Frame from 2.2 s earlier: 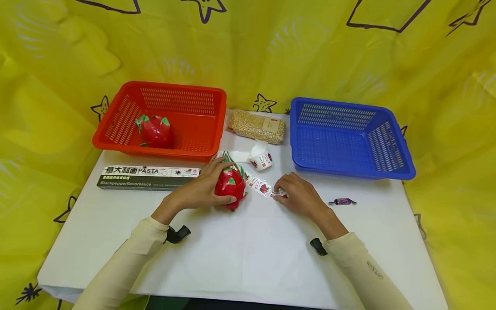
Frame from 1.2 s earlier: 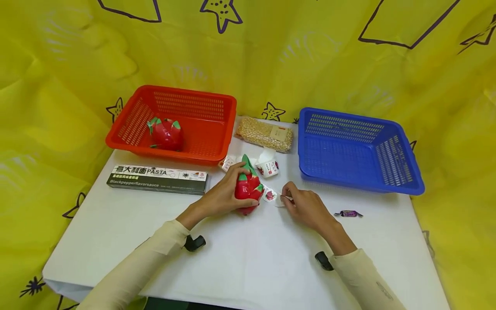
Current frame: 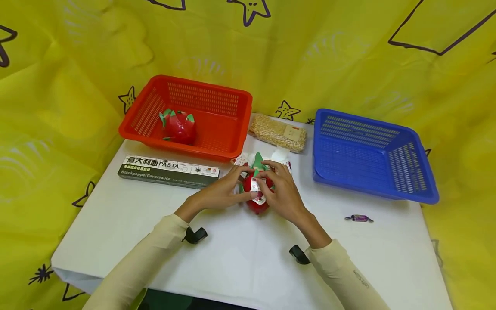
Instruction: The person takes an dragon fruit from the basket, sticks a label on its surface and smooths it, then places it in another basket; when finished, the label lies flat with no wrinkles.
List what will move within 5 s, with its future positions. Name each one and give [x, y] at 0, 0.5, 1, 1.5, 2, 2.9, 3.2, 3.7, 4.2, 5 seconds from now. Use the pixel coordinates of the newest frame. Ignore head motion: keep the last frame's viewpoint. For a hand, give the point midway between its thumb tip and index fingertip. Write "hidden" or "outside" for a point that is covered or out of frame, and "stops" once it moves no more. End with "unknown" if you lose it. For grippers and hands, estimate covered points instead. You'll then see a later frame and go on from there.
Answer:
left hand: [259, 183] [261, 176] [262, 177] [261, 179] [261, 175] [260, 179] [261, 179] [261, 181] [256, 177] [254, 172]
right hand: [259, 180] [270, 177] [267, 190] [269, 194] [268, 186] [266, 187] [265, 185] [271, 183] [259, 182] [254, 181]

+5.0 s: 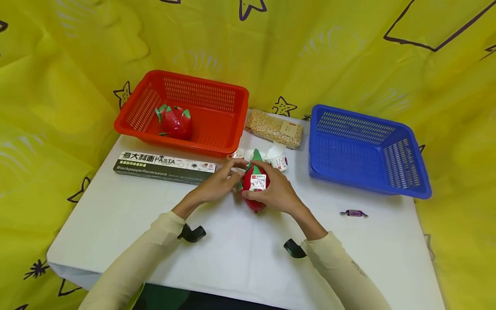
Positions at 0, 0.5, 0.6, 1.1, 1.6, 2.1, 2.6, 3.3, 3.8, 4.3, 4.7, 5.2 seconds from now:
red dragon fruit with green tips: [255, 187] [294, 178] [309, 173] [355, 157] [347, 148] [335, 154] [338, 154] stops
white fruit label sticker: [258, 183] [301, 173] [317, 169] [364, 152] [347, 142] [331, 148] [340, 154] [344, 154] stops
left hand: [250, 168] [272, 153] [279, 151] [316, 141] [319, 143] [319, 143] [320, 143] [319, 143] [310, 137] [261, 105] [223, 101] [194, 104]
right hand: [251, 177] [291, 169] [307, 164] [353, 147] [341, 143] [328, 150] [331, 148] [331, 141] [336, 136] [292, 124] [249, 131] [238, 131]

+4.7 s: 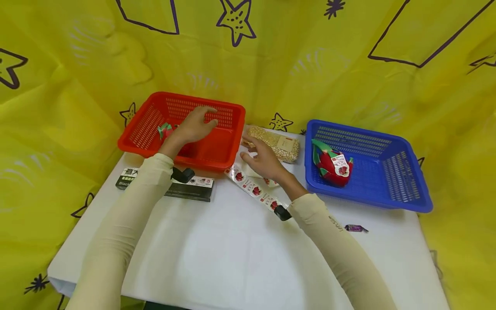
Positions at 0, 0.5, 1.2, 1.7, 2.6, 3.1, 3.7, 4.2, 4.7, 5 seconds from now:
red dragon fruit with green tips: [172, 138] [172, 138] [178, 143] [179, 141] [216, 142] [241, 204] [244, 198] [249, 196] stops
white fruit label sticker: [271, 203] [271, 203] [271, 203] [271, 203] [271, 203] [271, 203] [271, 203] [271, 203] [272, 195] [273, 190]
left hand: [220, 117] [193, 121] [192, 134] [194, 131] [228, 143] [257, 206] [261, 198] [253, 193] [256, 195] [258, 194]
right hand: [245, 145] [235, 145] [235, 145] [235, 145] [240, 148] [257, 151] [270, 183] [271, 196] [272, 195] [276, 188]

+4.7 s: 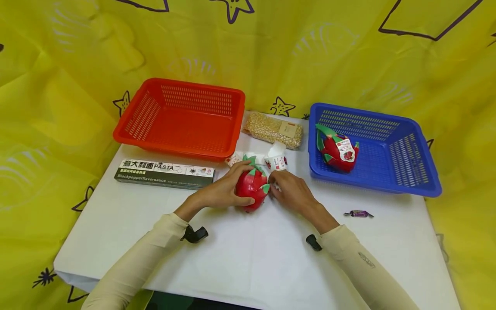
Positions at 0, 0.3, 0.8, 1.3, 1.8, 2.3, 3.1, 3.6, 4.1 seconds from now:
white fruit label sticker: [275, 184] [275, 180] [280, 181] [279, 177] [247, 191] stops
left hand: [258, 185] [259, 185] [258, 186] [255, 186] [247, 186] [248, 187] [254, 179] [253, 175] [252, 180]
right hand: [274, 185] [278, 177] [280, 183] [283, 172] [253, 191] [254, 187] [259, 177] [261, 184] [260, 187]

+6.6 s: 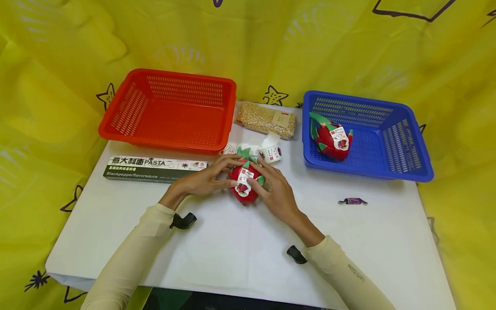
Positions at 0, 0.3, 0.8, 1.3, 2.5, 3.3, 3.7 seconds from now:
red dragon fruit with green tips: [246, 182] [243, 181] [242, 180] [244, 181] [371, 140] [381, 140] [373, 143]
white fruit label sticker: [244, 183] [244, 180] [242, 178] [244, 181] [383, 140] [378, 140] [372, 143]
left hand: [244, 174] [239, 169] [235, 165] [233, 164] [307, 144] [316, 136] unknown
right hand: [253, 173] [245, 172] [235, 172] [240, 176] [369, 135] [378, 137] [371, 141]

